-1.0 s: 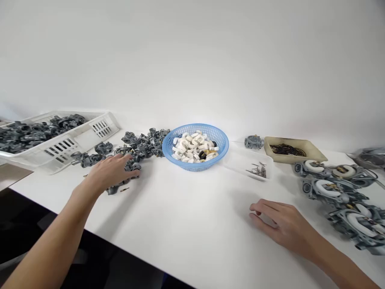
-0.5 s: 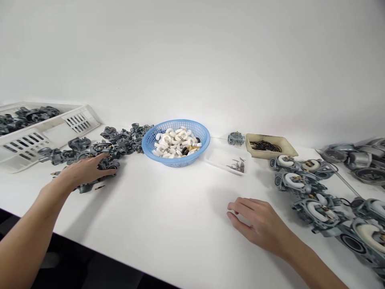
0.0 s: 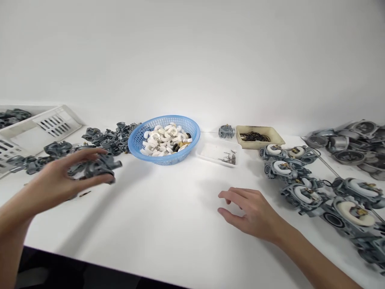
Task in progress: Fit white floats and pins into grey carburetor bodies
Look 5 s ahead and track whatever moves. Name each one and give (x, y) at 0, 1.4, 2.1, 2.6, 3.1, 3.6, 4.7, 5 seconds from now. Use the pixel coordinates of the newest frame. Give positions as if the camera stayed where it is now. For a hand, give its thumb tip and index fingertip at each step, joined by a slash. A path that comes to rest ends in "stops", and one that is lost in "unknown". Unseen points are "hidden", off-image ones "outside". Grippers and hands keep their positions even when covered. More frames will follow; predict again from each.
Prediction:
grey carburetor body: (97, 167) (225, 210) (216, 210) (214, 211) (215, 211) (214, 211) (213, 208) (214, 208)
white horseshoe-shaped float: hidden hidden hidden hidden (183, 138) (175, 146) (211, 206) (213, 206)
left hand: (115, 172)/(107, 151) (207, 218)/(240, 221) (212, 238)/(219, 190) (209, 231)/(212, 202) (210, 231)/(212, 203) (211, 231)/(212, 202) (211, 215)/(214, 195) (211, 215)/(217, 194)
right hand: (223, 207)/(220, 200) (221, 223)/(210, 198) (221, 227)/(221, 206) (221, 182)/(220, 172) (181, 143)/(183, 139) (177, 145)/(180, 147) (223, 180)/(224, 190) (226, 179)/(225, 191)

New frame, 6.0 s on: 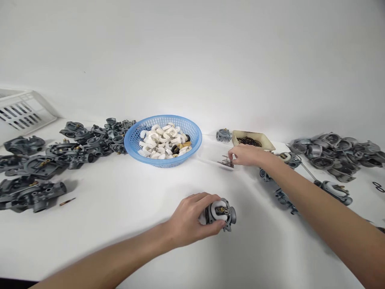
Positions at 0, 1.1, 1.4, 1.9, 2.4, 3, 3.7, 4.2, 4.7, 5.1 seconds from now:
left hand: (222, 222)/(222, 202) (224, 224)/(222, 202) (223, 223)/(222, 202) (223, 224)/(222, 202) (223, 223)/(222, 202) (222, 222)/(222, 202) (221, 220)/(229, 194) (220, 220)/(228, 195) (220, 220)/(225, 197) (223, 217)/(227, 201)
right hand: (236, 161)/(233, 160) (226, 165)/(227, 160) (226, 162)/(228, 158) (224, 161)/(226, 156) (221, 158)/(223, 155) (224, 202)/(227, 205) (226, 201)/(231, 206) (226, 201)/(227, 203) (225, 196)/(225, 201) (226, 198)/(227, 201)

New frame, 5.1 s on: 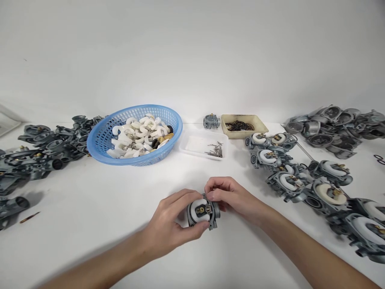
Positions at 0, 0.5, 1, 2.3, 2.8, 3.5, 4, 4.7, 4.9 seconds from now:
small metal hinge pin: (207, 201) (208, 201) (209, 207) stops
left hand: (204, 219)/(207, 200) (204, 218)/(207, 199) (206, 222)/(206, 201) (200, 229)/(201, 197) (200, 230)/(201, 197) (201, 231)/(200, 197) (201, 232)/(200, 198) (199, 229)/(199, 197) (200, 228)/(200, 197)
right hand: (206, 196)/(208, 199) (206, 192)/(207, 197) (213, 220)/(207, 195) (212, 220)/(207, 205) (215, 220)/(210, 206) (214, 218)/(208, 206) (213, 225)/(204, 203) (206, 225)/(198, 202) (206, 224)/(197, 201)

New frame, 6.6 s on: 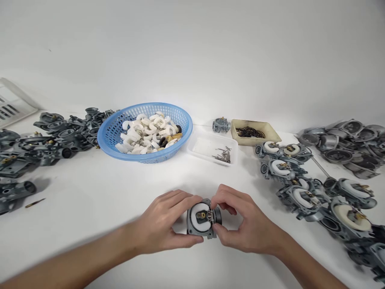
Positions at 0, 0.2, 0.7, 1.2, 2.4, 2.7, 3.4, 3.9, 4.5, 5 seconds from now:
right hand: (220, 225)/(213, 214) (221, 225)/(215, 215) (220, 223)/(213, 214) (221, 224)/(214, 215) (221, 225)/(213, 215) (216, 228)/(209, 210) (210, 230)/(205, 208) (221, 225)/(212, 215) stops

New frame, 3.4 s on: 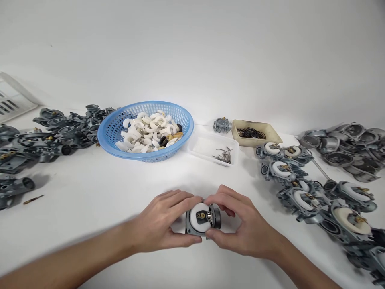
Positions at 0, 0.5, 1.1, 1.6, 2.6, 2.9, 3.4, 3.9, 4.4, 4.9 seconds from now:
right hand: (209, 230)/(205, 208) (221, 225)/(212, 215) (219, 225)/(212, 215) (219, 223)/(212, 214) stops

